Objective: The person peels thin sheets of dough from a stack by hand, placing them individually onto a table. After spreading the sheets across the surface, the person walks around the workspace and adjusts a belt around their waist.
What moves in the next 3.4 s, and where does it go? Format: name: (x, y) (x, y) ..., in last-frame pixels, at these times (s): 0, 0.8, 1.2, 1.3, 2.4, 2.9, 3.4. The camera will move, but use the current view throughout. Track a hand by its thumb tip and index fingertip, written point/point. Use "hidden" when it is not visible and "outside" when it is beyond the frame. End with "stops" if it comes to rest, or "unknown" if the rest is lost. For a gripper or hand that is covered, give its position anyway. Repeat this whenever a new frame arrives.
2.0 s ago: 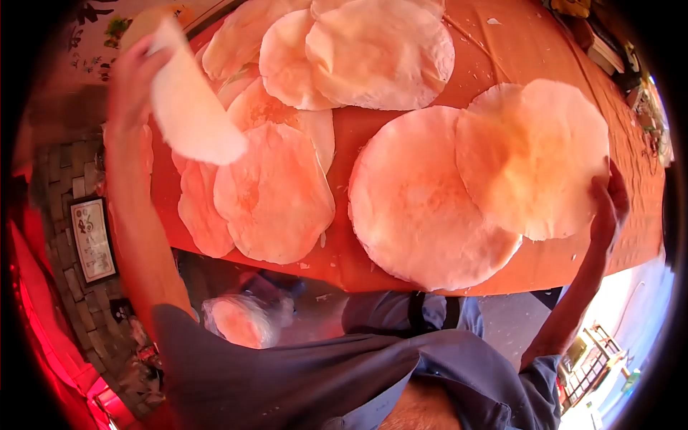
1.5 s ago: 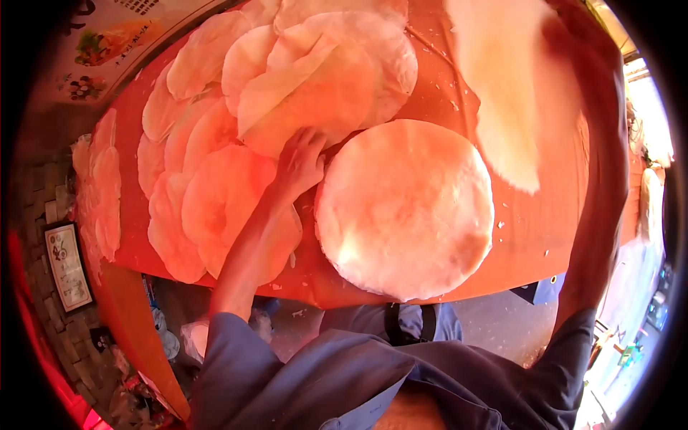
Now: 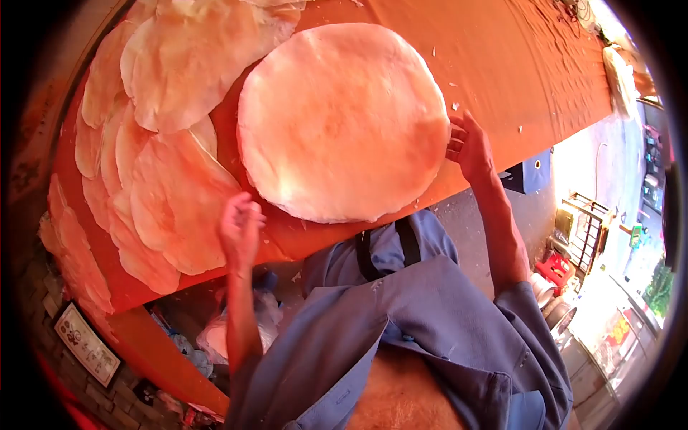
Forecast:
stack of thin round dough sheets: (343, 121) (343, 121) (345, 126) (344, 125) (423, 122) (417, 120) (402, 109)
left hand: (255, 205)/(249, 196) (362, 237)/(371, 231) (373, 232)/(396, 223) (374, 230)/(400, 221) (439, 196)/(426, 169) (432, 193)/(424, 176) (400, 196)/(389, 179)
right hand: (461, 110)/(443, 120) (441, 115)/(433, 124) (431, 126)/(427, 129) (427, 129)/(424, 131) (465, 202)/(458, 169) (463, 163)/(456, 157) (459, 149)/(459, 149)

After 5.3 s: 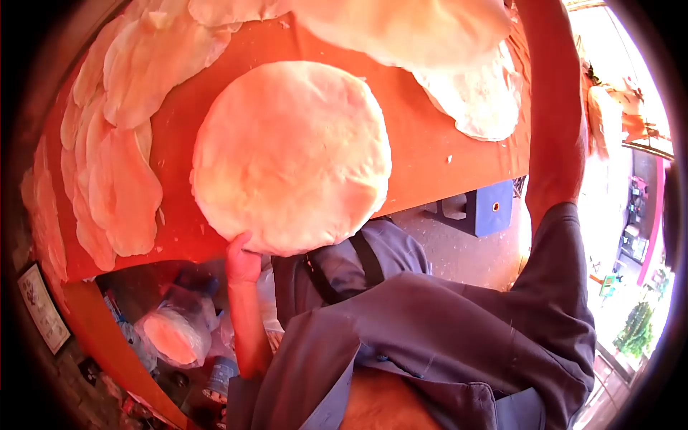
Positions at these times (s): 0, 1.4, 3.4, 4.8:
stack of thin round dough sheets: (291, 157) (276, 173) (282, 162) (260, 181)
thin round dough sheet: (403, 24) (453, 19) (453, 19) hidden
thin round dough sheet: hidden (271, 172) outside (386, 40)
left hand: (246, 233)/(243, 213) (261, 227)/(252, 205) (240, 237)/(236, 220) (247, 237)/(240, 214)
right hand: outside (296, 222)/(292, 216) outside (272, 219)/(275, 214)

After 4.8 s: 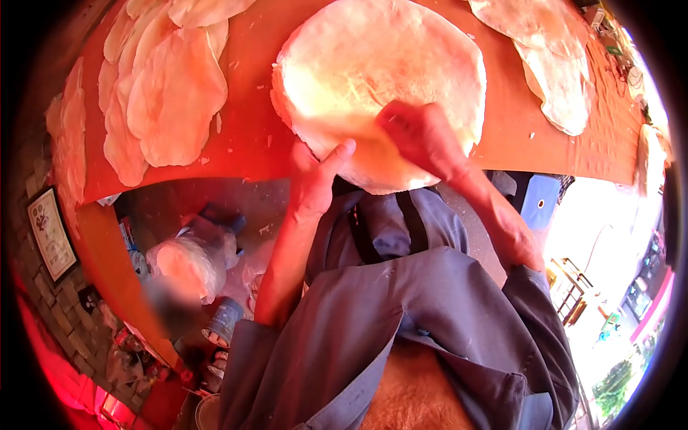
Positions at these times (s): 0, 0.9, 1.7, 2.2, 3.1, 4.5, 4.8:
stack of thin round dough sheets: (380, 88) (385, 83) (375, 93) (388, 82) (345, 102) (336, 109) (336, 102)
thin round dough sheet: (381, 82) (399, 68) outside hidden hidden hidden hidden
thin round dough sheet: hidden hidden hidden hidden (510, 39) (536, 86) (536, 86)
left hand: (348, 144)/(340, 120) (332, 152)/(322, 134) (323, 161)/(313, 144) (331, 158)/(319, 130) (268, 149)/(268, 131) (296, 164)/(297, 132) (295, 148)/(302, 121)

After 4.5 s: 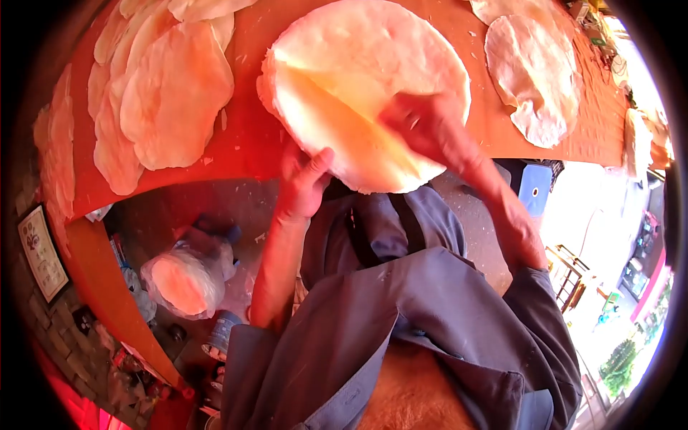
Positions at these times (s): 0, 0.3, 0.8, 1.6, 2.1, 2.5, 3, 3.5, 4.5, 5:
stack of thin round dough sheets: (368, 95) (371, 86) (375, 89) (375, 92) (373, 92) (356, 104) (361, 95) (382, 76) (373, 88) (349, 101)
thin round dough sheet: hidden (384, 73) (386, 78) (385, 85) (379, 81) (474, 4) outside outside stops
thin round dough sheet: hidden hidden hidden hidden hidden hidden hidden hidden (381, 77) (548, 54)
left hand: (329, 149)/(323, 119) (333, 131)/(332, 106) (345, 134)/(329, 109) (345, 140)/(327, 113) (339, 149)/(338, 131) (301, 166)/(300, 145) (297, 168)/(296, 148) (341, 136)/(323, 101) (315, 144)/(297, 125) (288, 156)/(281, 141)
right hand: (386, 133)/(387, 119) (383, 153)/(377, 131) (383, 148)/(376, 143) (376, 163)/(370, 149) (368, 147)/(364, 138) (530, 24)/(515, 24) unknown

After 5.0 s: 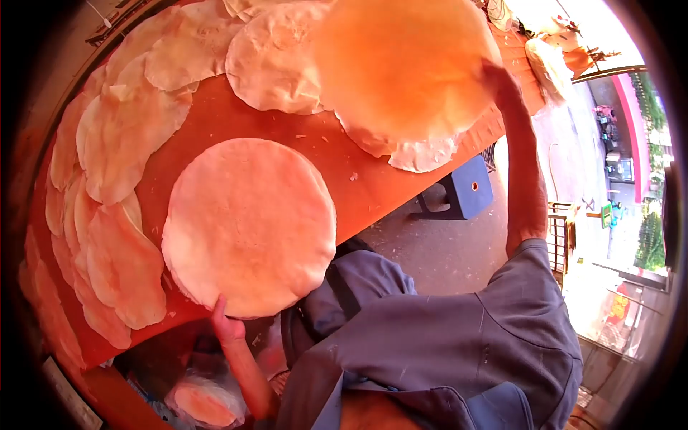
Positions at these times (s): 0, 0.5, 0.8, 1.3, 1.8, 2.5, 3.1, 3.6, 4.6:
stack of thin round dough sheets: (249, 227) (245, 231) (234, 246) (238, 248) (247, 234) (246, 234) (231, 260) (225, 273) hidden
thin round dough sheet: (406, 67) (431, 93) stops
thin round dough sheet: hidden hidden (246, 223) (241, 234) (343, 99) (393, 24) (393, 24) hidden hidden
left hand: (222, 296)/(215, 282) (220, 302)/(206, 276) (217, 290)/(210, 264) (225, 299)/(213, 281) (221, 305)/(211, 289) (218, 309)/(209, 293) (215, 301)/(209, 275) (219, 305)/(207, 284) unknown
right hand: (481, 66)/(477, 65) (308, 202)/(301, 177) (251, 283)/(240, 262) (255, 234)/(256, 238) (391, 6)/(376, 6) (427, 69)/(422, 68) (244, 299)/(230, 275) (244, 298)/(240, 294) unknown

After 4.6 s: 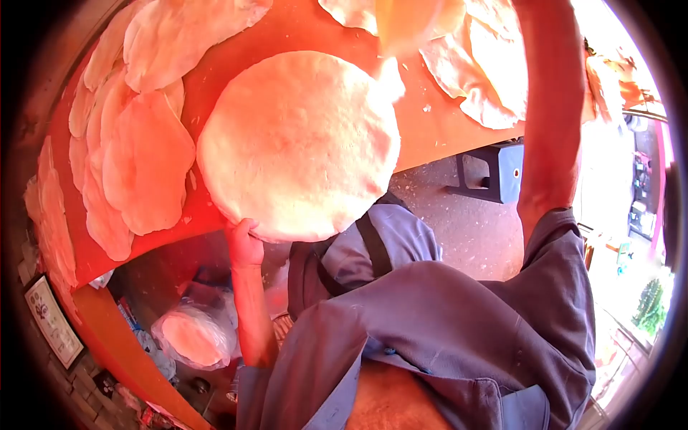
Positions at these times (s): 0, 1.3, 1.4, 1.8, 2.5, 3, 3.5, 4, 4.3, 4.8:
stack of thin round dough sheets: hidden (276, 159) (284, 151) (283, 158) (283, 160) (270, 168) (270, 184) (267, 186) (261, 191) (249, 202)
thin round dough sheet: hidden (288, 141) (285, 135) (376, 44) outside outside hidden hidden hidden hidden
thin round dough sheet: hidden hidden hidden hidden hidden (280, 150) (361, 71) (375, 41) (365, 72) (365, 72)

